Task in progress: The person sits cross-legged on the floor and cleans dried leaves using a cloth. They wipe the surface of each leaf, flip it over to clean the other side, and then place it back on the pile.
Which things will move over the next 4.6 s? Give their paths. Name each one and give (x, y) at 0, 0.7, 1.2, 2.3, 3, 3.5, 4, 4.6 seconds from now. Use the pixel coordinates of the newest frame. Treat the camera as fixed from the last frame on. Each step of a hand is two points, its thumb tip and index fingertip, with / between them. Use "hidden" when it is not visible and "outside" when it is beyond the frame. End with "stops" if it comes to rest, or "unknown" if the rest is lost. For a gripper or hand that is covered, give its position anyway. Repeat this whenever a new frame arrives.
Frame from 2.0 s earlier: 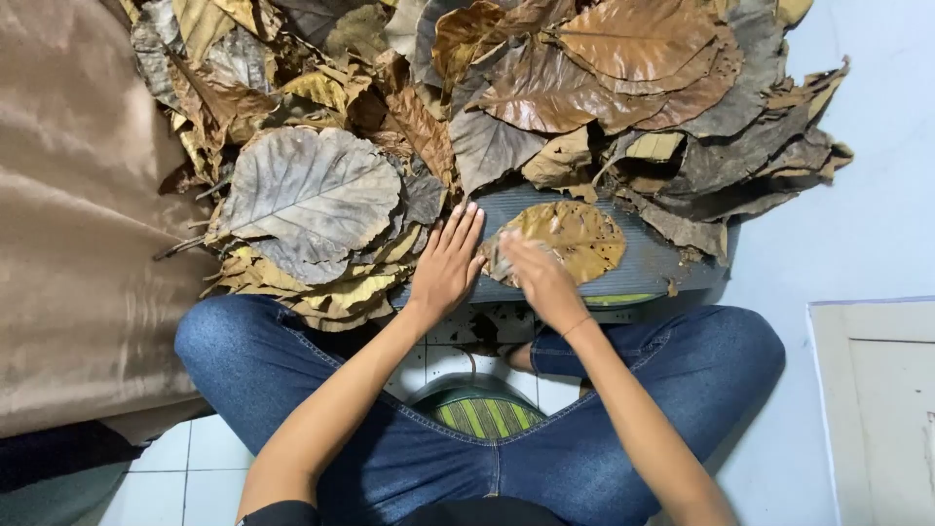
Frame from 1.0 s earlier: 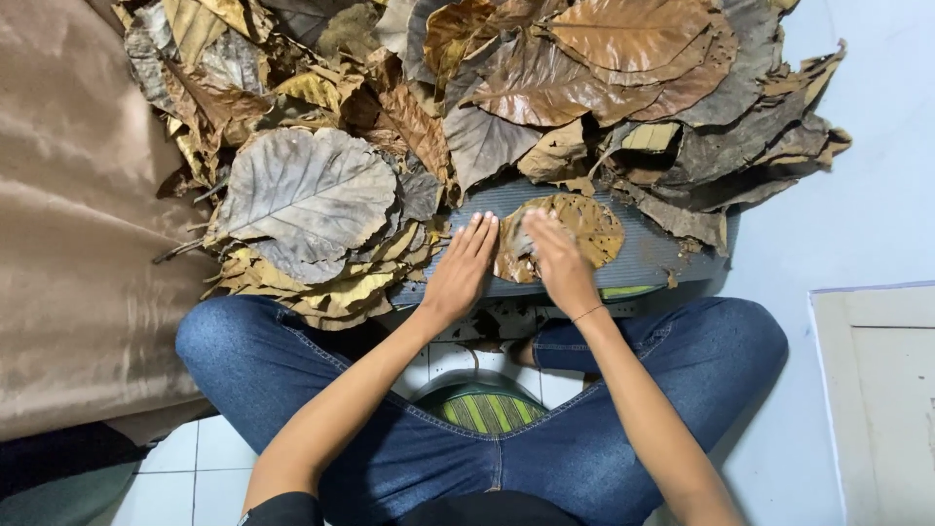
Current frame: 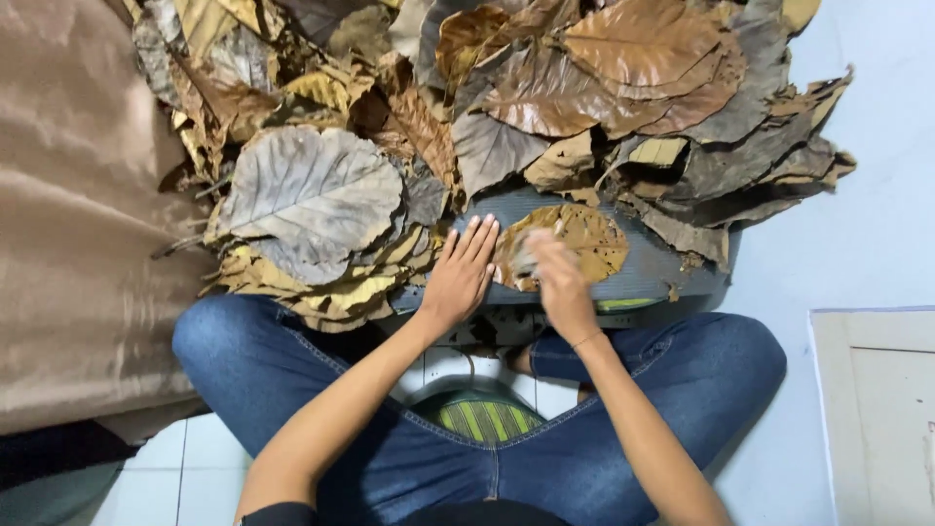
yellow-brown leaf with holes: (558, 245) (558, 245) (558, 245) (558, 245) (558, 245) (548, 248) (542, 231) (537, 245)
small gray cloth: (527, 256) (590, 253) (568, 241) (591, 240) (617, 243) (631, 239) (654, 253) (654, 253)
left hand: (494, 265)/(499, 225) (494, 268)/(499, 227) (495, 266)/(498, 225) (494, 266)/(499, 224) (495, 270)/(500, 238) (468, 238)/(475, 235) (463, 232)/(472, 231) (467, 267)/(480, 248)
right hand: (536, 261)/(521, 240) (600, 258)/(594, 231) (583, 247)/(571, 223) (598, 244)/(592, 219) (635, 245)/(625, 220) (639, 238)/(640, 227) (608, 233)/(606, 227) (600, 252)/(585, 251)

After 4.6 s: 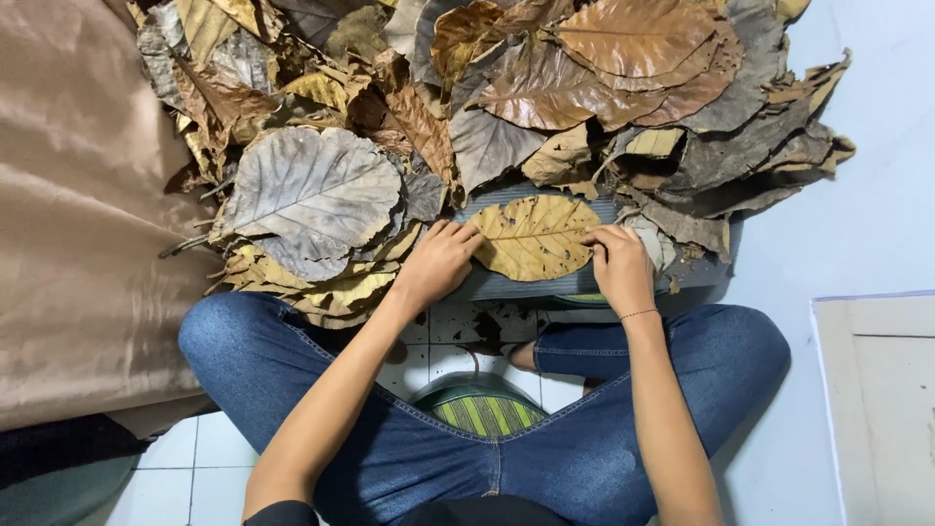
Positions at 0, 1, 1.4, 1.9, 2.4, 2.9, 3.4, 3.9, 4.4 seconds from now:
small gray cloth: (652, 244) (533, 280) (519, 250) (549, 231) (551, 228) (553, 226) (542, 226) (547, 235) (530, 223)
left hand: (466, 262)/(478, 243) (544, 325)/(533, 247) (522, 257)/(530, 218) (570, 247)/(574, 211) (537, 239)/(541, 200) (538, 237)/(559, 204) (533, 239)/(548, 212) (537, 245)/(556, 218) (544, 215)/(536, 186)
right hand: (598, 245)/(584, 244) (525, 279)/(534, 266) (577, 238)/(579, 211) (587, 240)/(589, 208) (586, 239)/(588, 206) (585, 239)/(585, 207) (586, 239)/(586, 206) (587, 237)/(590, 208) (577, 241)/(581, 208)

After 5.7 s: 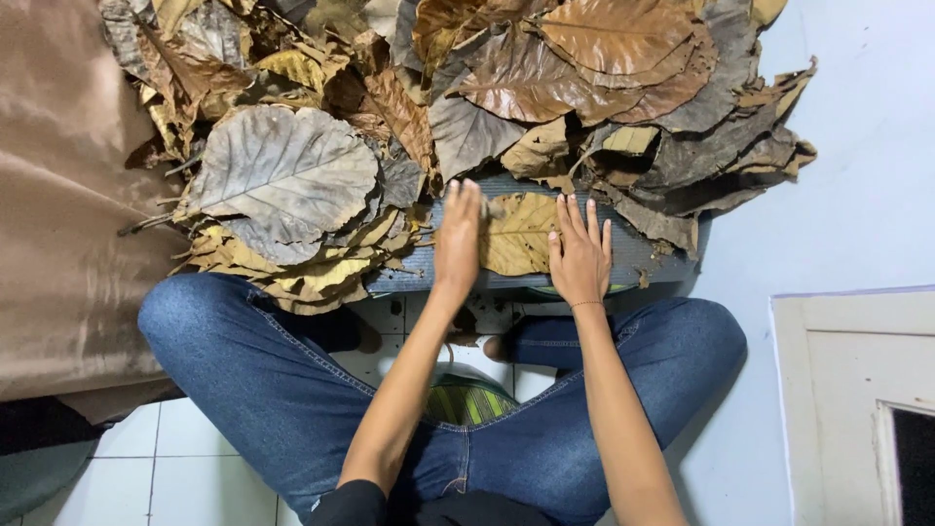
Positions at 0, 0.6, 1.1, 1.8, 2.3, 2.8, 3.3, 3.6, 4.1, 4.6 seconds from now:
small gray cloth: (473, 212) (507, 216) (495, 217) hidden hidden hidden hidden (502, 266) (502, 266) (507, 261)
left hand: (463, 224)/(473, 189) (502, 234)/(506, 196) (499, 229)/(506, 203) (519, 229)/(531, 196) (546, 242)/(563, 211) (553, 235)/(576, 209) (470, 220)/(480, 181) (531, 247)/(554, 220) (533, 249)/(553, 220) (538, 245)/(553, 215)

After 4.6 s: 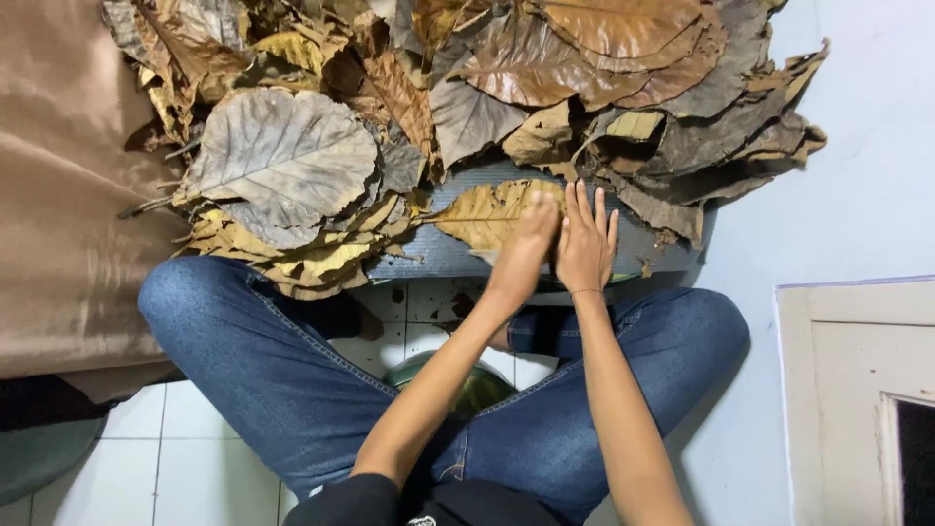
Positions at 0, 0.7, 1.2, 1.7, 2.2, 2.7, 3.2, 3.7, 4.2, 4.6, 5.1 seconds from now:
yellow-brown leaf with holes: (511, 219) (511, 219) (511, 219) (511, 219) (511, 219) (517, 227) (515, 227) (514, 245) (516, 246) (529, 235) (560, 219)
small gray cloth: (508, 248) hidden hidden (501, 88) (481, 89) (464, 103) stops
left hand: (539, 233)/(555, 202) (537, 223)/(554, 190) (469, 231)/(485, 193) (470, 132)/(517, 85) (497, 142)/(485, 85) (446, 223)/(441, 211) (450, 212)/(444, 209) (447, 212)/(449, 204) (451, 211)/(455, 201) (475, 232)/(466, 180) (488, 222)/(479, 205)
right hand: (568, 216)/(570, 184) (569, 217)/(570, 184) (570, 216)/(572, 183) (570, 218)/(571, 183) (570, 219)/(571, 185) (586, 222)/(594, 214) (586, 218)/(590, 214) (568, 228)/(571, 226) (573, 247)/(576, 242) (595, 220)/(597, 216) (637, 203)/(639, 200)

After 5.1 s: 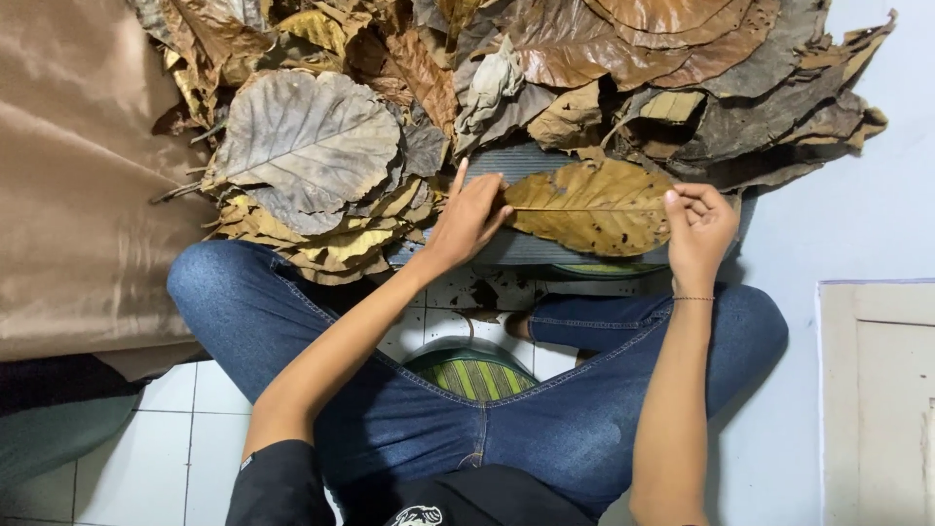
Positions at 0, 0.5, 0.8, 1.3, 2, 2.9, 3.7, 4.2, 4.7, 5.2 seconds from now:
yellow-brown leaf with holes: (589, 207) (556, 190) (456, 158) (318, 130) stops
small glossy brown leaf: (668, 6) (668, 6) (668, 6) (668, 6) (668, 6) outside outside (659, 24) (544, 210) (534, 214)
left hand: (514, 210)/(504, 193) (472, 208)/(455, 192) (379, 180)/(373, 121) (282, 169)/(243, 111) (297, 172)/(259, 122) (602, 0)/outside outside (578, 13)/outside (492, 223)/(489, 200) (492, 225)/(504, 184)
right hand: (673, 192)/(674, 188) (637, 174)/(640, 174) (536, 130)/(539, 123) (385, 112)/(364, 80) (395, 137)/(389, 79) outside outside outside (591, 197)/(585, 194) (558, 226)/(569, 185)

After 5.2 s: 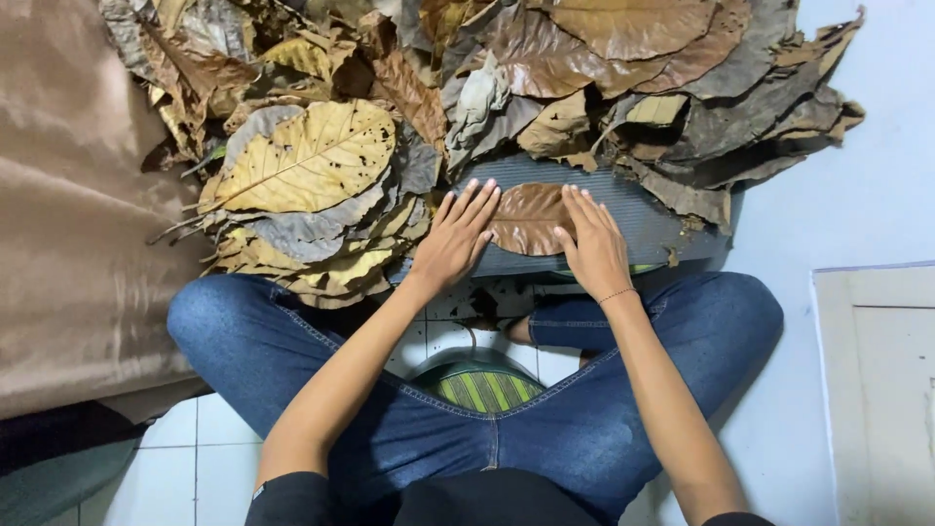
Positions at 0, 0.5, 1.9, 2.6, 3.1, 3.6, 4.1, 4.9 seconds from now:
small gray cloth: (478, 102) (478, 102) (521, 140) (546, 200) (573, 193) (567, 192) (539, 199) (551, 192)
right hand: (558, 229)/(565, 189) (545, 228)/(562, 186) (517, 150)/(523, 113) (536, 219)/(532, 195) (574, 209)/(575, 178) (572, 208)/(573, 177) (549, 215)/(539, 188) (555, 211)/(548, 177)

